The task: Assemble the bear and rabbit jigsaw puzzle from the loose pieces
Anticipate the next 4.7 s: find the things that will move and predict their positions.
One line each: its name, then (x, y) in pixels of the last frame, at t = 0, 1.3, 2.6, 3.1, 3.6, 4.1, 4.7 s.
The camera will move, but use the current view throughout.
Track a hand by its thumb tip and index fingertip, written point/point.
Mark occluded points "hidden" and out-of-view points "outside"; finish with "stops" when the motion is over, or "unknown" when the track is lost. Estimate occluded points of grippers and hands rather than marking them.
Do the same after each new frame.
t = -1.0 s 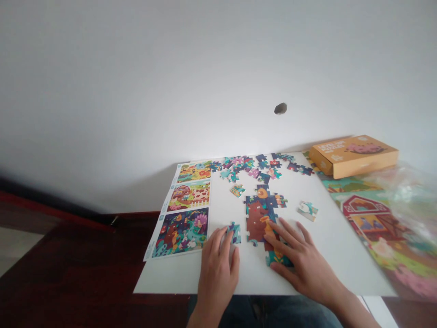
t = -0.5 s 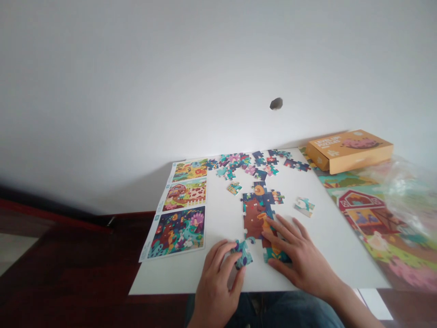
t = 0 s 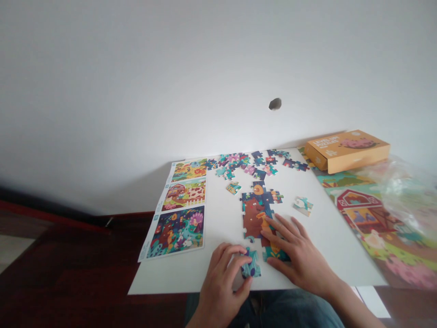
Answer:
teal leaf corner puzzle piece: (250, 263) (238, 249) stops
teal and navy foliage edge puzzle piece: (283, 154) (283, 154) (283, 154) (283, 154) (283, 154) (282, 153) (255, 187)
left hand: (243, 273)/(251, 262) (233, 264)/(244, 252) (228, 200)/(232, 195) (232, 185)/(226, 176) (234, 185)/(225, 174) (234, 185)/(224, 173) (253, 193)/(251, 197)
right hand: (272, 259)/(262, 233) (272, 258)/(262, 233) (272, 257)/(262, 233) (270, 249)/(260, 230) (265, 183)/(266, 170) (280, 158)/(283, 148) (256, 193)/(256, 185)

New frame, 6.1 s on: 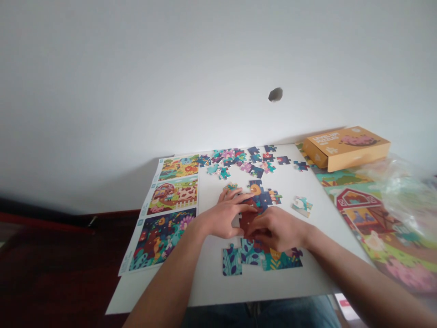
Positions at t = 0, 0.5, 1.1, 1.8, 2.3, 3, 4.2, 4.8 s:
teal leaf corner puzzle piece: (231, 261) (231, 261) (231, 261) (235, 262) (232, 258) (221, 260) (231, 267) (233, 261)
left hand: (241, 235)/(258, 213) (242, 234)/(258, 212) (244, 243)/(259, 212) (249, 257)/(254, 255) (270, 296)/(256, 269) (259, 295)/(240, 268) (230, 275)/(234, 257) (229, 272)/(234, 259)
right hand: (258, 239)/(248, 242) (260, 250)/(249, 249) (257, 254)/(250, 258) (262, 233)/(252, 239) (259, 235)/(248, 241) (253, 251)/(247, 247) (252, 253)/(248, 253) (251, 252)/(247, 253)

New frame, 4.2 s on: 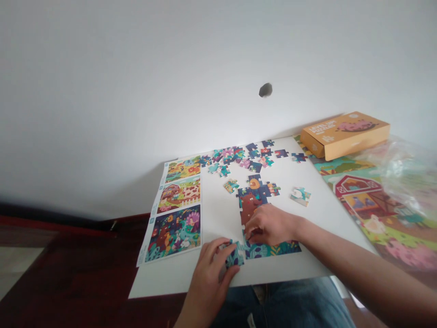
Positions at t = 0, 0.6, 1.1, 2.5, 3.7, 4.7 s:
teal leaf corner puzzle piece: (234, 255) (236, 250) (236, 247) stops
left hand: (233, 262)/(235, 246) (232, 259)/(236, 248) (235, 261)/(243, 254) (233, 189)/(231, 181) (226, 184)/(224, 178) (228, 183)/(224, 175)
right hand: (252, 241)/(248, 242) (252, 241)/(248, 242) (252, 239)/(249, 243) (270, 185)/(266, 185) (254, 206)/(247, 197) (254, 206)/(248, 197)

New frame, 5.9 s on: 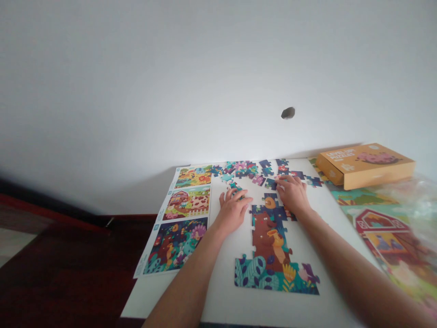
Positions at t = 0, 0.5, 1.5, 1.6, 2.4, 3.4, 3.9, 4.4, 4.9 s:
pink and turquoise puzzle piece: (280, 179) (281, 179) (283, 179) (283, 179) (291, 182) (297, 183) hidden hidden hidden
dark navy puzzle piece: (270, 184) (270, 184) (270, 184) (270, 184) (270, 184) (270, 184) (275, 183) (279, 181) (281, 180)
left hand: (244, 205)/(252, 201) (278, 236)/(284, 224) stops
right hand: (278, 186)/(275, 183) (274, 187)/(272, 184) (287, 184)/(287, 182) (285, 182)/(287, 183) (289, 181)/(293, 174) (299, 189)/(292, 181) (278, 189)/(275, 184) (282, 187)/(280, 182) (287, 185)/(282, 182)

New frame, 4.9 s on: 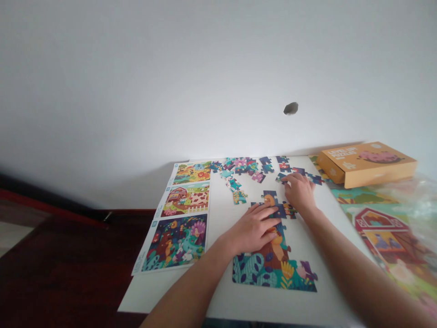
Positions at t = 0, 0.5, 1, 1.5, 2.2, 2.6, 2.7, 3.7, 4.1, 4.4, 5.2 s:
red and teal puzzle piece: hidden hidden hidden (254, 162) (256, 182) (255, 200) (254, 201) (246, 222) (240, 232) (241, 228) (247, 215)
left hand: (276, 235)/(282, 223) (271, 223)/(278, 219) (240, 199)/(245, 192) (240, 199)/(246, 192) (248, 193)/(245, 182) (233, 184)/(232, 184) (232, 184)/(231, 183) (248, 213)/(250, 213) (250, 219)/(249, 219) (249, 213)/(246, 215) (245, 217)/(245, 216)
right hand: (288, 183)/(282, 180) (276, 187)/(273, 188) (268, 186)/(261, 181) (248, 169)/(249, 159) (258, 174)/(267, 182) (261, 196)/(261, 196) (261, 198)/(260, 196) (253, 217)/(256, 218) (251, 235)/(254, 236) (253, 230)/(256, 233) (249, 217)/(254, 211)

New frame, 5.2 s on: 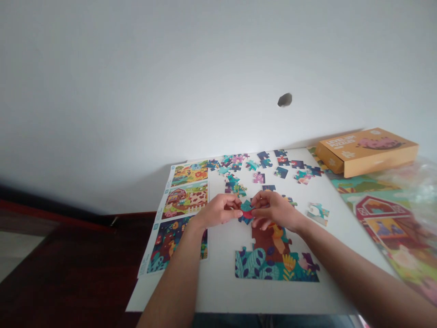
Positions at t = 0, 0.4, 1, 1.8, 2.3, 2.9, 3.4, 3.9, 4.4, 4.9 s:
red and teal puzzle piece: (247, 211) (246, 212) (243, 236) (246, 240) stops
left hand: (244, 214)/(244, 212) (245, 214)/(246, 208) (241, 238)/(235, 235) (242, 240)/(232, 242) (240, 239)/(229, 243) (239, 242)/(232, 245) (243, 207)/(242, 213) (234, 197)/(241, 195) (235, 196)/(241, 194) (239, 199)/(243, 190)
right hand: (248, 214)/(253, 207) (248, 216)/(250, 205) (255, 207)/(258, 212) (251, 233)/(255, 231) (251, 236)/(255, 230) (255, 232)/(254, 233) (253, 216)/(252, 219) (265, 198)/(258, 192) (266, 196)/(261, 194) (280, 183)/(275, 180)

